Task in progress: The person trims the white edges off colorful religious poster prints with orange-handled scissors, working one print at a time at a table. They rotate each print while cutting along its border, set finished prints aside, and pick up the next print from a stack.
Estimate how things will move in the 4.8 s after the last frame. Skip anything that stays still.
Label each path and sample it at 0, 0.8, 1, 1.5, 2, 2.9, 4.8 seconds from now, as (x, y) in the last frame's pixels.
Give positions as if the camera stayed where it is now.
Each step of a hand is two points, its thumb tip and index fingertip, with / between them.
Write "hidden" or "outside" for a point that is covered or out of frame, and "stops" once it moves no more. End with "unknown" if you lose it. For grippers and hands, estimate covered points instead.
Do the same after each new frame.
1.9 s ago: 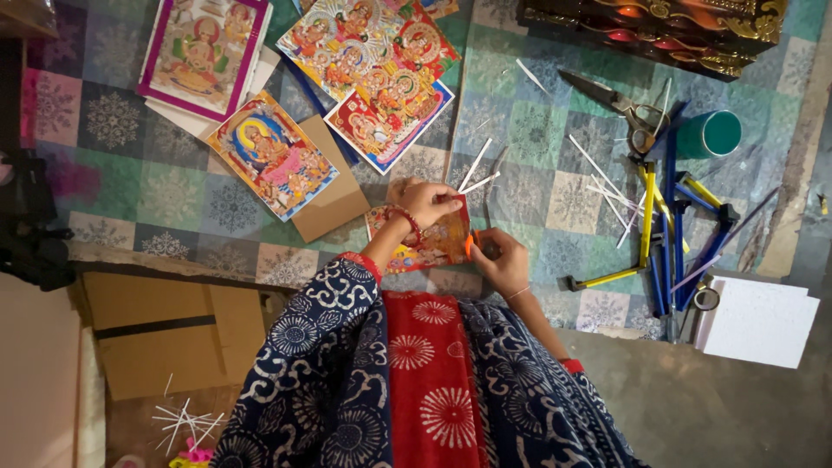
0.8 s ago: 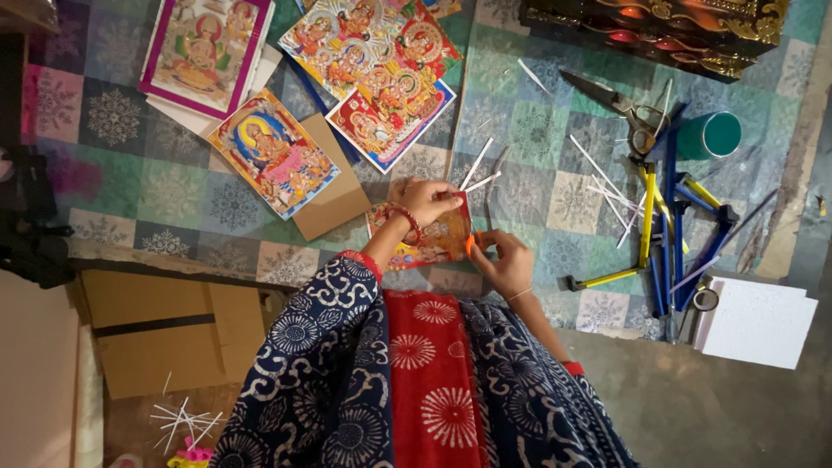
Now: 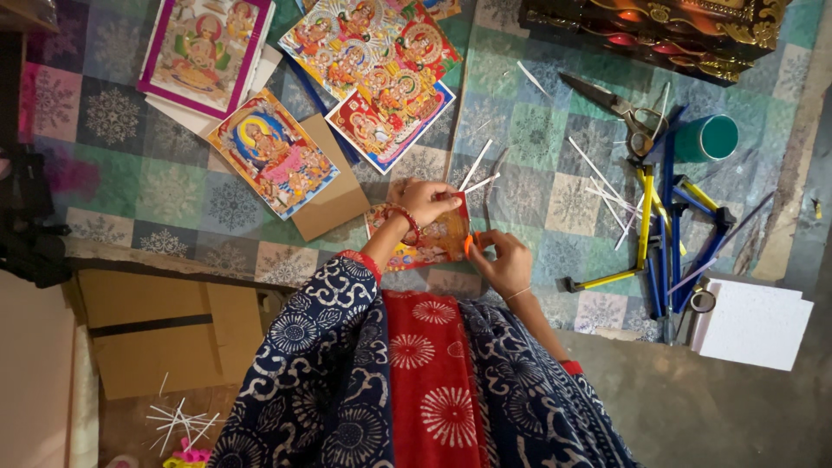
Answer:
red-orange deity print: (422, 234) (422, 235) (423, 236) (423, 235) (422, 235) (434, 151) (387, 144)
orange-handled scissors: (468, 241) (469, 242) (468, 244) (469, 240) (468, 237) (503, 225) (502, 200)
long white paper strip: (381, 271) (381, 271) (381, 271) (381, 271) (381, 271) (381, 271) (453, 205)
left hand: (463, 201)/(459, 191) (464, 201)/(460, 191) (464, 202)/(461, 192) (464, 201)/(460, 192) (464, 201)/(460, 191) (406, 159)/(387, 154) (396, 160)/(393, 155)
right hand: (470, 243)/(477, 240) (471, 245)/(479, 240) (470, 246)/(479, 242) (472, 242)/(479, 239) (468, 237)/(476, 237) (504, 219)/(502, 219) (502, 192)/(521, 172)

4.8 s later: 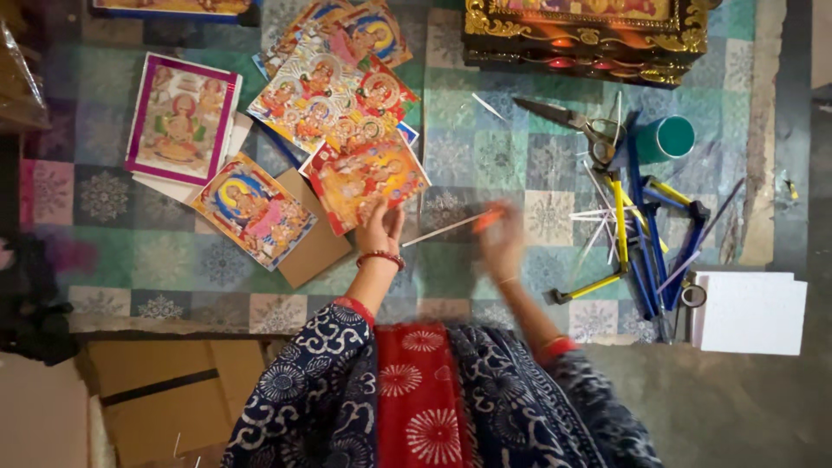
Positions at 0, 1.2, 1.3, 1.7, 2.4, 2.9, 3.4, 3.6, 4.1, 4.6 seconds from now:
red-orange deity print: (370, 181) (366, 176) (366, 176) (383, 183) (405, 187) (410, 187) stops
orange-handled scissors: (486, 220) (530, 190) (586, 191) (457, 239) (467, 243) (470, 236) stops
left hand: (381, 195)/(378, 191) (392, 188)/(398, 185) (396, 184)/(401, 185) (420, 192)/(411, 193) (446, 196)/(442, 197) (451, 203)/(444, 201) stops
right hand: (485, 212)/(500, 191) (508, 181)/(526, 169) (566, 169)/(570, 167) (458, 226)/(446, 234) (467, 227)/(458, 249) (471, 222)/(462, 243) stops

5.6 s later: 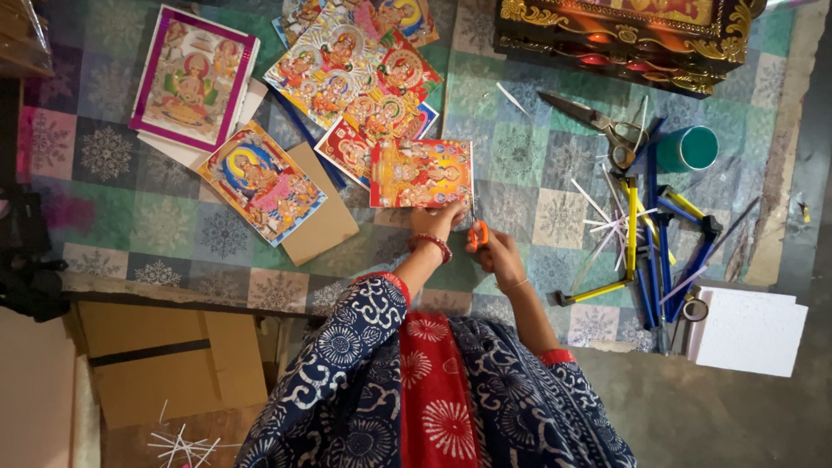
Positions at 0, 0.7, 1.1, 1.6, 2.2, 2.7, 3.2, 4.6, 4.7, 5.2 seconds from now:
orange-handled scissors: (477, 230) (475, 233) (472, 228) (471, 225) (470, 221) (469, 220) (472, 212) (471, 206) stops
right hand: (479, 220)/(468, 237) (473, 225)/(464, 236) (472, 219)/(461, 229) (472, 217)/(461, 223) (471, 213)/(462, 225) (470, 213)/(463, 225) (470, 207)/(465, 222) (471, 198)/(463, 210) stops

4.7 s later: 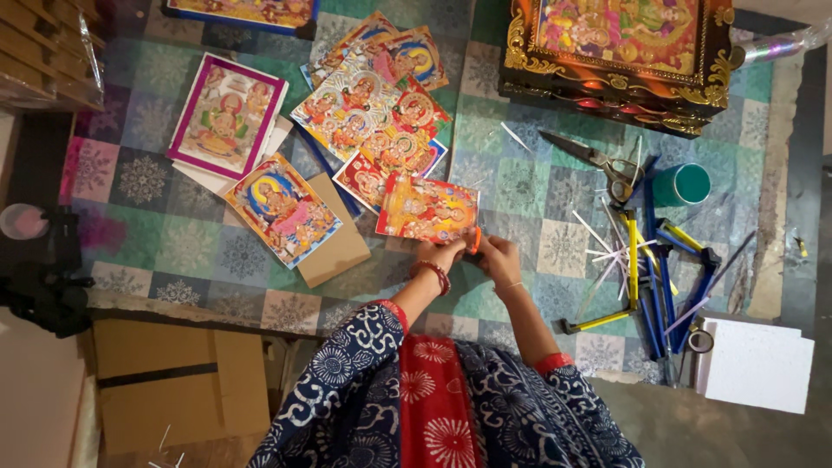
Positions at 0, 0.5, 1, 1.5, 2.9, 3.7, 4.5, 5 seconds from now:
left hand: (469, 233)/(462, 234) (469, 238)/(462, 240) (469, 240)/(462, 239) (467, 243)/(459, 238) (467, 242)/(463, 242) (468, 241)/(463, 240) (470, 242)/(465, 242) (472, 245)/(472, 252)

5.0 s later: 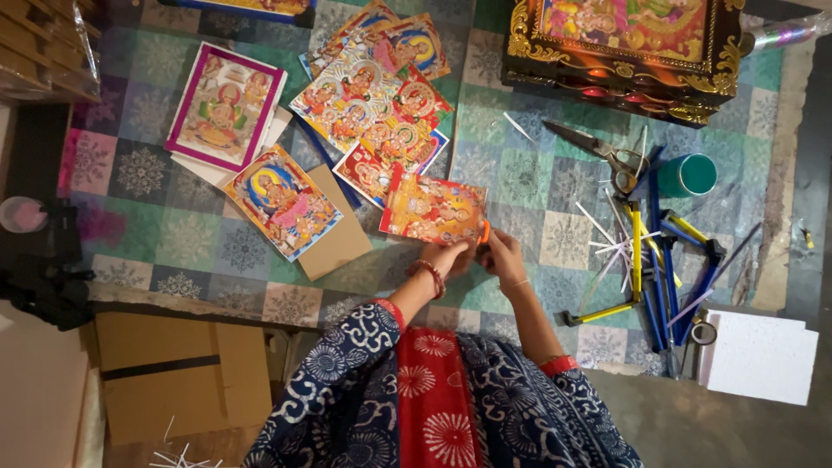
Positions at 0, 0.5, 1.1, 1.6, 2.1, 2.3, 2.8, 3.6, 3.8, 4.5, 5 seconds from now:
red-orange deity print: (433, 209) (432, 213) (443, 256) (445, 255) (450, 254) (449, 254) (451, 253) (455, 254) (456, 257) (458, 255) (375, 177)
orange-handled scissors: (485, 230) (481, 235) (489, 260) (493, 254) (498, 252) (498, 252) (498, 251) (498, 247) (500, 245) (513, 234) (666, 287)
left hand: (474, 237)/(474, 244) (472, 200)/(476, 171) (473, 217)/(467, 212) (472, 218)/(472, 215) (473, 218)/(473, 215) (473, 218)/(473, 217) (476, 219)/(475, 217) (480, 224)/(478, 218) (481, 225)/(479, 221) (479, 219)/(477, 216) (352, 127)/(348, 129)
right hand: (484, 220)/(475, 235) (478, 226)/(470, 240) (489, 262)/(496, 252) (494, 261)/(503, 249) (499, 257)/(509, 249) (500, 257)/(509, 249) (499, 257)/(507, 247) (502, 252)/(508, 243) (502, 249)/(510, 243) (518, 239)/(524, 229) (658, 278)/(674, 282)

